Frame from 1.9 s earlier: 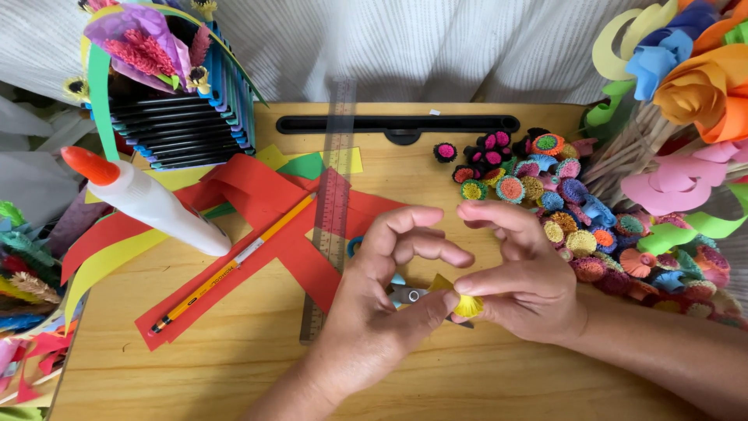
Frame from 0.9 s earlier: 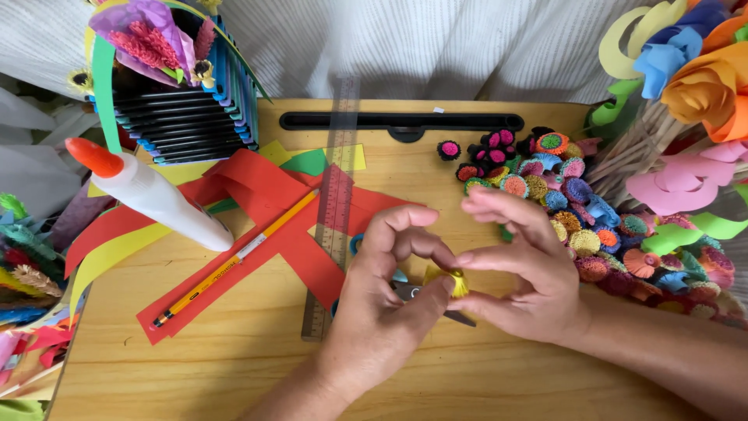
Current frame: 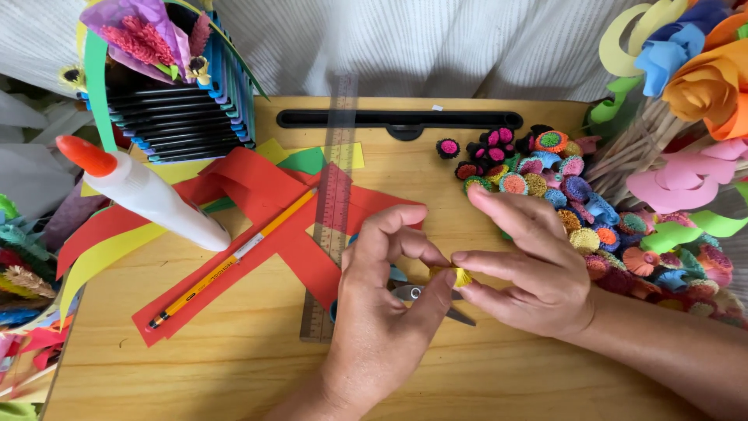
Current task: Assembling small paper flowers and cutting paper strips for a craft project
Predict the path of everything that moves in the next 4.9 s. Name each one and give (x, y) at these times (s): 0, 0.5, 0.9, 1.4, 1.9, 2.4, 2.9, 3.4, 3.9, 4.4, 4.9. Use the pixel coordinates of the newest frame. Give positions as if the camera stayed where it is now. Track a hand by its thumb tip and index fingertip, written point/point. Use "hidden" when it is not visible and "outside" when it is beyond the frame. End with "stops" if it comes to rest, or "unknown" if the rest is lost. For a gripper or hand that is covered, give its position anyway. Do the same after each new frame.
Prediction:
small yellow fringed paper flower: (458, 277) (462, 282) (467, 301) (465, 293) (461, 287) (461, 276) (463, 281) (472, 301) (472, 300) (463, 290) (460, 284)
left hand: (449, 272)/(423, 216) (448, 273)/(427, 225) (464, 291)/(448, 222) (462, 288)/(438, 229) (458, 280)/(428, 229) (449, 276)/(447, 261) (451, 275)/(448, 273) (461, 296)/(472, 276) (467, 291)/(464, 281) (446, 277)/(460, 271) (451, 276)/(452, 264)
right hand: (460, 276)/(460, 260) (466, 285)/(461, 263) (474, 305)/(463, 277) (465, 289)/(459, 269) (466, 283)/(454, 266) (469, 269)/(460, 257) (471, 279)/(458, 259) (479, 293)/(467, 279) (478, 294)/(463, 275) (473, 286)/(461, 269) (455, 307)/(456, 266)

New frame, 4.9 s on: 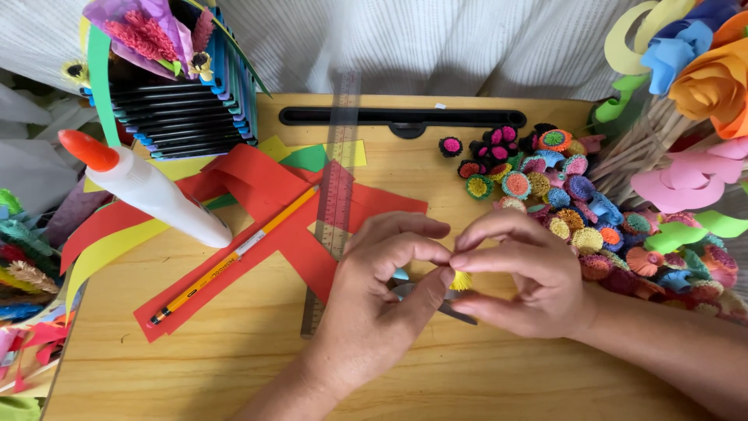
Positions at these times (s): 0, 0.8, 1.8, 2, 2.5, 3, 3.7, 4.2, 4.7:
small yellow fringed paper flower: (459, 280) (450, 265) (456, 240) (457, 239) (448, 236) (455, 249) (447, 250) stops
left hand: (450, 272)/(452, 259) (427, 278)/(442, 249) (413, 242)/(413, 245) (408, 238)/(418, 241) (416, 246)/(409, 248) (402, 224)/(402, 237) (437, 259)/(427, 222) (437, 259)/(424, 217) (438, 265)/(424, 212)
right hand: (454, 302)/(456, 261) (463, 264)/(451, 251) (471, 248)/(463, 230) (475, 244)/(468, 227) (464, 257)/(457, 226) (476, 247)/(465, 234) (460, 274)/(454, 242) (459, 266)/(451, 246) (459, 267)/(449, 249)

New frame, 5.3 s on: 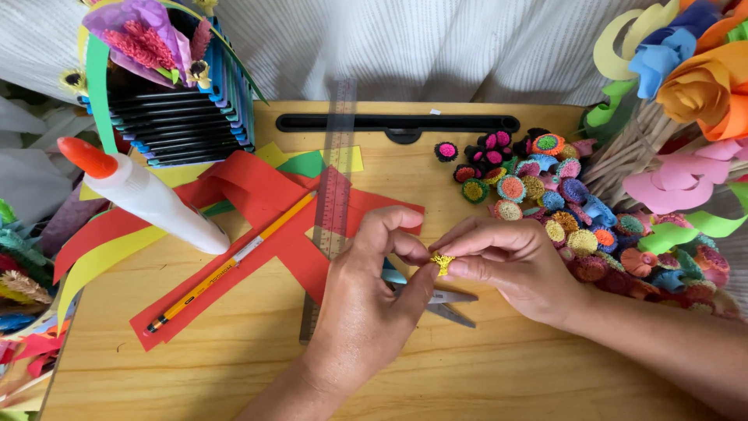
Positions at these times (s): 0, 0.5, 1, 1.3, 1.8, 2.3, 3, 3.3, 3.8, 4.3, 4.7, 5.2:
left hand: (431, 267)/(416, 221) (432, 275)/(417, 217) (427, 276)/(417, 215) (421, 261)/(415, 215) (426, 275)/(424, 253) (422, 272)/(428, 273) (431, 267)/(436, 261) (431, 263)/(439, 263) (432, 266)/(438, 241) (428, 264)/(432, 234) (424, 261)/(428, 229) (436, 269)/(425, 221)
right hand: (454, 268)/(444, 258) (451, 274)/(441, 257) (450, 267)/(446, 251) (450, 274)/(451, 258) (461, 275)/(459, 260) (464, 271)/(461, 267) (459, 272)/(459, 255) (453, 283)/(454, 257) (455, 269)/(448, 256) (450, 278)/(450, 254) (457, 262)/(445, 251) (451, 263)/(450, 250)

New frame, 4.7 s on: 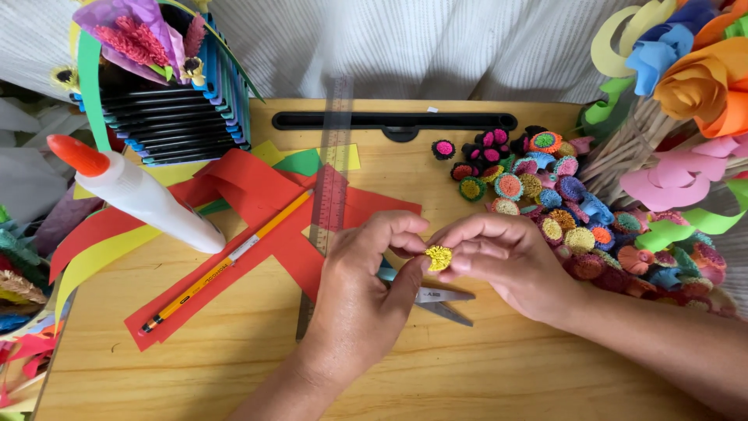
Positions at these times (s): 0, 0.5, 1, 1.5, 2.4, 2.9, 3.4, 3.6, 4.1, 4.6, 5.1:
small yellow fringed paper flower: (438, 257) (437, 255) (435, 254) (435, 248) (430, 256) (427, 260) (420, 262) stops
left hand: (422, 260)/(426, 228) (434, 268)/(423, 220) (422, 258)/(420, 217) (421, 250)/(410, 208) (419, 258)/(426, 235) (401, 248)/(402, 223) (367, 222)/(370, 223) (330, 222)/(352, 223) (318, 183)/(325, 196) (314, 190)/(328, 183) (312, 211)/(330, 194)
right hand: (456, 261)/(443, 249) (449, 262)/(448, 249) (448, 260)/(446, 247) (453, 248)/(445, 240) (442, 258)/(436, 248) (436, 269)/(427, 248) (482, 214)/(473, 208) (498, 207)/(478, 214) (529, 183)/(493, 195) (504, 193)/(502, 184) (527, 169)/(518, 160)

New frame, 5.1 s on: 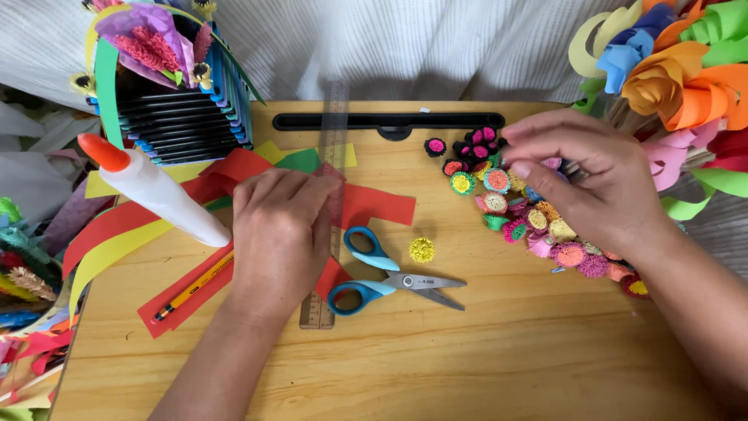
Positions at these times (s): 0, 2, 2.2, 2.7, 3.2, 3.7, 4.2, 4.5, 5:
red paper strip: hidden (394, 57) (357, 123) (244, 125) (233, 131) (232, 142) (231, 151) (435, 229) (341, 234)
left hand: (318, 205)/(335, 188) (355, 236)/(332, 182) (361, 231)/(339, 200) (374, 219)/(365, 217) (377, 190)/(377, 170) (369, 175)/(377, 155) (371, 179)/(378, 158) (373, 185)/(373, 146) (422, 200)/(452, 179)
right hand: (515, 162)/(507, 155) (406, 13)/outside (346, 113)/(353, 87) (287, 121)/(289, 131) (268, 137)/(286, 142) (274, 172)/(284, 160) (301, 156)/(308, 158) (377, 198)/(387, 202) (400, 264)/(404, 279)

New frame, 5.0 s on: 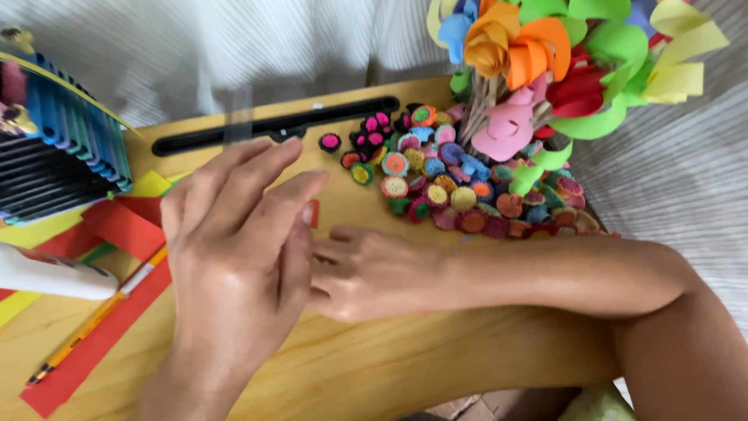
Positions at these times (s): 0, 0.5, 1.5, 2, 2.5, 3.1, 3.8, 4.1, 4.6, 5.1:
small yellow fringed paper flower: (331, 253) (331, 253) (331, 253) (331, 253) (331, 253) (331, 253) (331, 253) (331, 253) (331, 253) (303, 225)
red paper strip: (236, 262) (149, 286) (137, 327) (370, 294) (351, 284) (364, 272) (393, 196) (389, 209) (361, 313) (348, 278)
blue-handled scissors: (328, 299) (328, 299) (328, 299) (328, 299) (328, 299) (328, 299) (332, 283) (226, 206) (202, 198) (205, 213)
left hand: (296, 214)/(320, 186) (438, 216)/(502, 149) (646, 335)/outside (285, 206)/(279, 142) (219, 215)/(241, 195) (244, 206)/(239, 177) (325, 284)/(319, 264) (232, 215)/(215, 209) (235, 202)/(219, 193) (314, 233)/(313, 206)
right hand: (314, 275)/(322, 290) (344, 285)/(343, 291) (392, 275)/(394, 274) (370, 287)/(372, 288) (337, 272)/(327, 269) (349, 261)/(330, 248) (402, 194)/(388, 164) (398, 212)/(381, 179) (354, 309)/(334, 322) (376, 282)/(342, 286)

